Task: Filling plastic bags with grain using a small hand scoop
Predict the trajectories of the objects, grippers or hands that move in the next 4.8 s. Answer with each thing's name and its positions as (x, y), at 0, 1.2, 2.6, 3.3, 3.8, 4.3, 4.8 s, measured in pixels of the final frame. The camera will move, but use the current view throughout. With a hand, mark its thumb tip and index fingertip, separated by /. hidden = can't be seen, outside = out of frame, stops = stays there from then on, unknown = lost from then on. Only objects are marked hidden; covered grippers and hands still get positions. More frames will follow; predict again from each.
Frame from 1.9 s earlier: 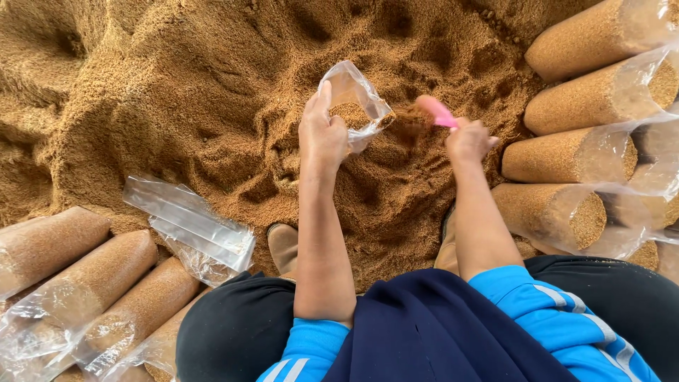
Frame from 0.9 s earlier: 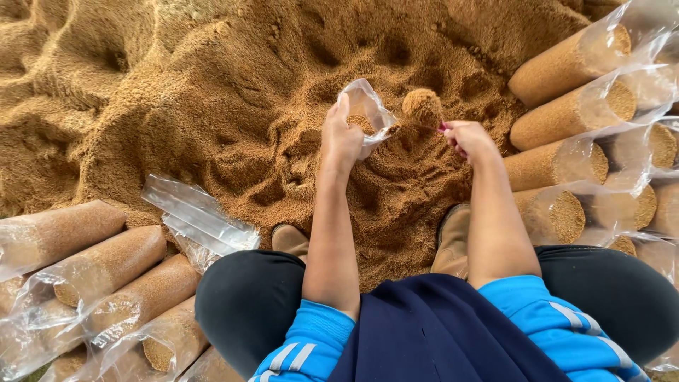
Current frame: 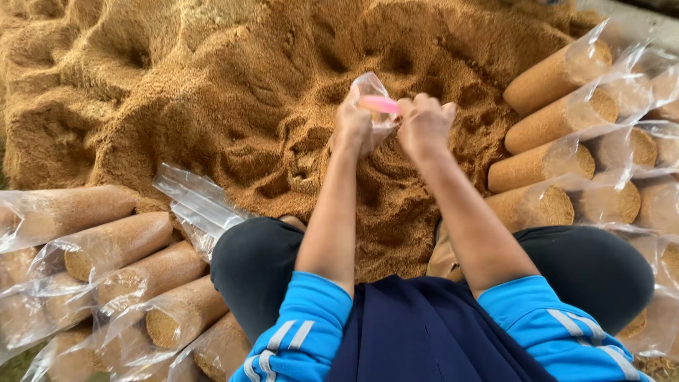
clear plastic bag of grain: (368, 115) (351, 131) (354, 125) stops
small pink plastic scoop: (386, 106) (396, 187) (372, 120) (408, 156) (387, 165) (420, 116) (375, 111)
left hand: (366, 109)/(361, 87) (338, 136)/(334, 112) (354, 128)/(346, 108) (338, 124)/(324, 101) (337, 123)/(323, 99) (347, 128)/(334, 99) (354, 129)/(340, 99)
right hand: (412, 115)/(403, 110) (403, 192)/(401, 186) (397, 127)/(389, 119) (416, 166)/(416, 162) (397, 173)/(395, 169) (435, 133)/(432, 126) (397, 131)/(386, 126)

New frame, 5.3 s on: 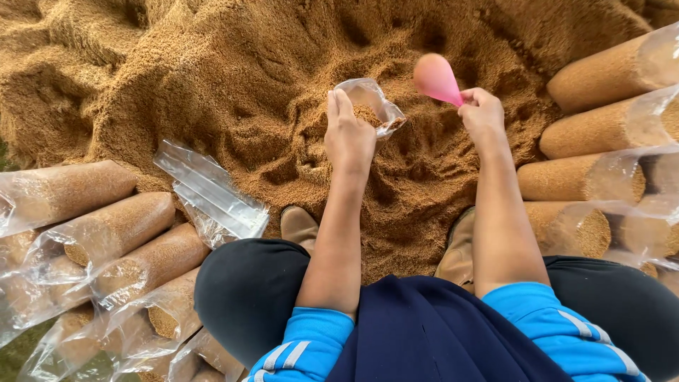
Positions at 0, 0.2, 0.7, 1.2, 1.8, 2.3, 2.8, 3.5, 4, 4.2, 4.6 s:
clear plastic bag of grain: (365, 118) (369, 111) (367, 111) (370, 117) (365, 118) (364, 114) (370, 107) (374, 110) (372, 110) (374, 112) (412, 135)
small pink plastic scoop: (441, 85) (436, 106) (405, 150) (442, 99) (384, 103) (463, 157) (407, 164) (449, 91) (390, 105) (453, 91) hidden
left hand: (354, 124)/(338, 90) (355, 125)/(340, 91) (356, 121)/(341, 87) (369, 126)/(354, 87) (367, 127)/(353, 87) (349, 118)/(331, 84) (353, 110)/(337, 76) (370, 122)/(356, 79) (372, 120)/(358, 79) (372, 120)/(359, 83) (395, 141)/(393, 106)
right hand: (462, 113)/(453, 100) (451, 127)/(445, 116) (413, 157)/(413, 147) (463, 114)/(460, 103) (428, 116)/(411, 105) (470, 171)/(467, 168) (411, 171)/(407, 162) (475, 116)/(469, 103) (424, 117)/(419, 106) (482, 114)/(475, 102) (449, 124)/(438, 125)

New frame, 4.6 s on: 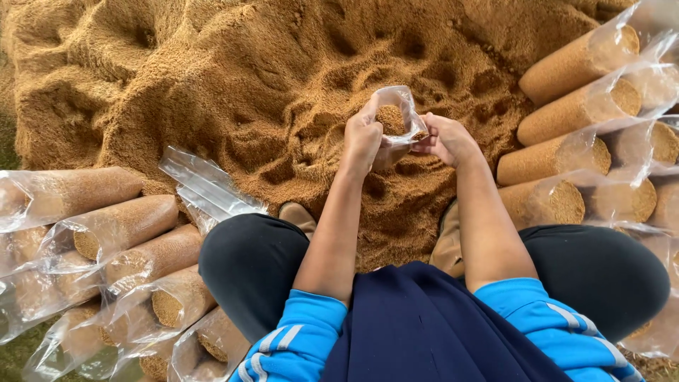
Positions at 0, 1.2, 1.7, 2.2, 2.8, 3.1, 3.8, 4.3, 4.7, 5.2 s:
clear plastic bag of grain: (394, 125) (403, 167) (406, 173) (406, 171) (407, 172) (407, 170) (404, 174) (390, 180) stops
left hand: (378, 127)/(375, 98) (371, 166)/(379, 156) (375, 182)/(385, 171) (374, 173)/(377, 148) (376, 163)/(380, 161) (377, 170)/(379, 172) (385, 171)/(392, 169) (381, 200)/(376, 174) (389, 206)/(386, 175) (388, 203)/(381, 170)
right hand: (426, 116)/(418, 119) (439, 145)/(436, 145) (438, 151)/(433, 147) (442, 157)/(435, 150) (439, 154)/(438, 154) (442, 159)/(441, 154) (422, 163)/(424, 151) (408, 174)/(398, 173) (380, 176)/(389, 171) (386, 180)/(392, 179)

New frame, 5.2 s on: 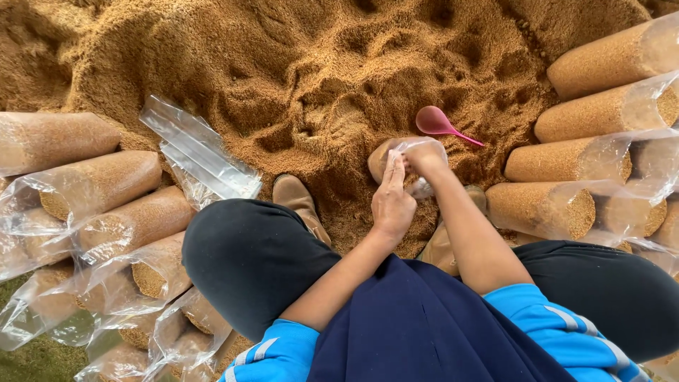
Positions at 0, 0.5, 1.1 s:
right hand: (397, 162)/(402, 161) (394, 161)/(396, 161) (408, 153)/(413, 166)

